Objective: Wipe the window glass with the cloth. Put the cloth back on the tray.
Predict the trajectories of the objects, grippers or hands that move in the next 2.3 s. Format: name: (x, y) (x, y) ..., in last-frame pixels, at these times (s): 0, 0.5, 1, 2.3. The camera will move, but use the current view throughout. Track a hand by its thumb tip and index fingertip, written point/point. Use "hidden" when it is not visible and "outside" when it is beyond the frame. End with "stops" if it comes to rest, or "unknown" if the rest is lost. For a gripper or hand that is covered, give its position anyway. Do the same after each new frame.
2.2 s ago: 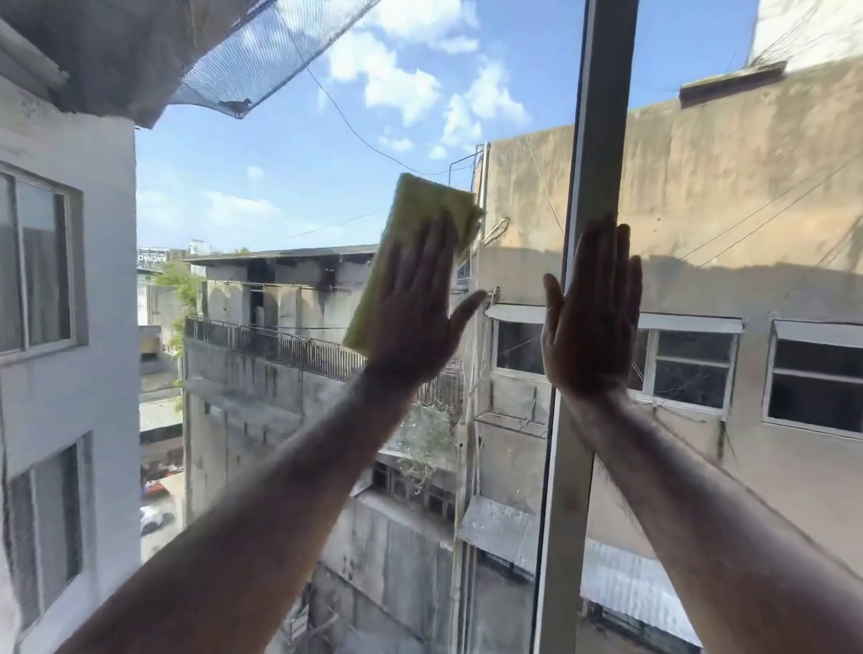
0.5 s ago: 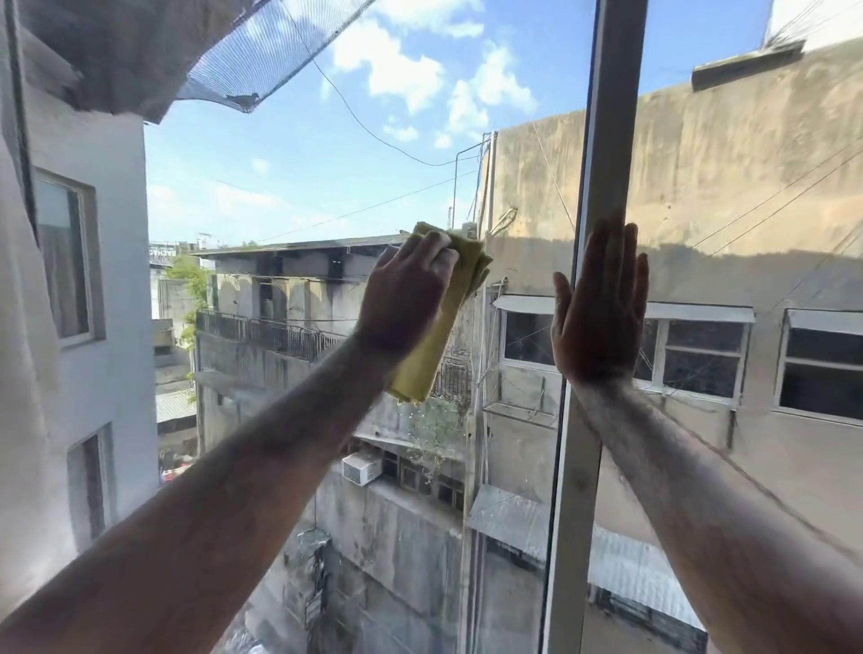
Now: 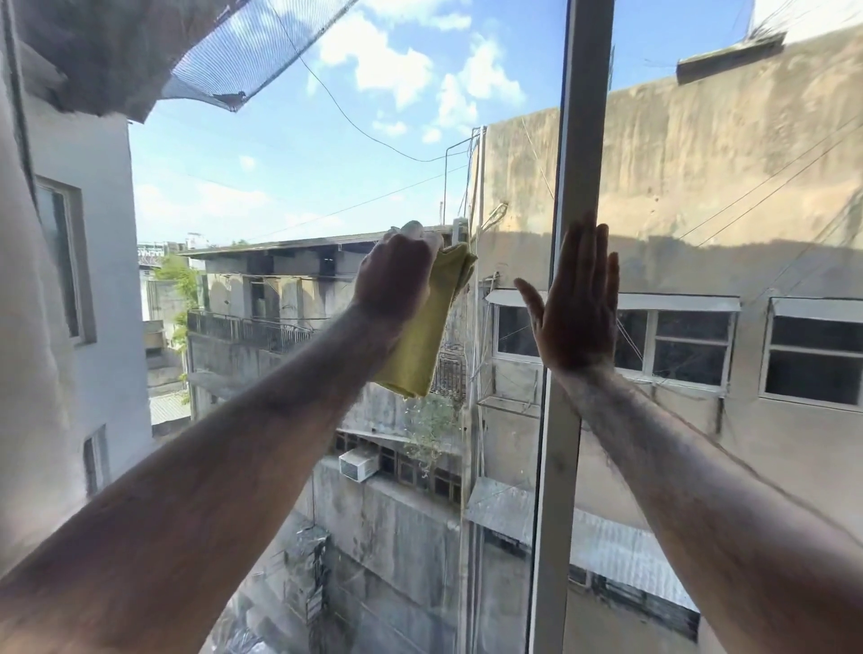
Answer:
green folded cloth: (423, 318) (415, 271) (400, 477) outside
left hand: (408, 258)/(428, 238) (349, 257)/(341, 240) (341, 483)/(339, 480) outside
right hand: (521, 274)/(586, 227) (476, 314)/(485, 306) (468, 469)/(478, 467) outside

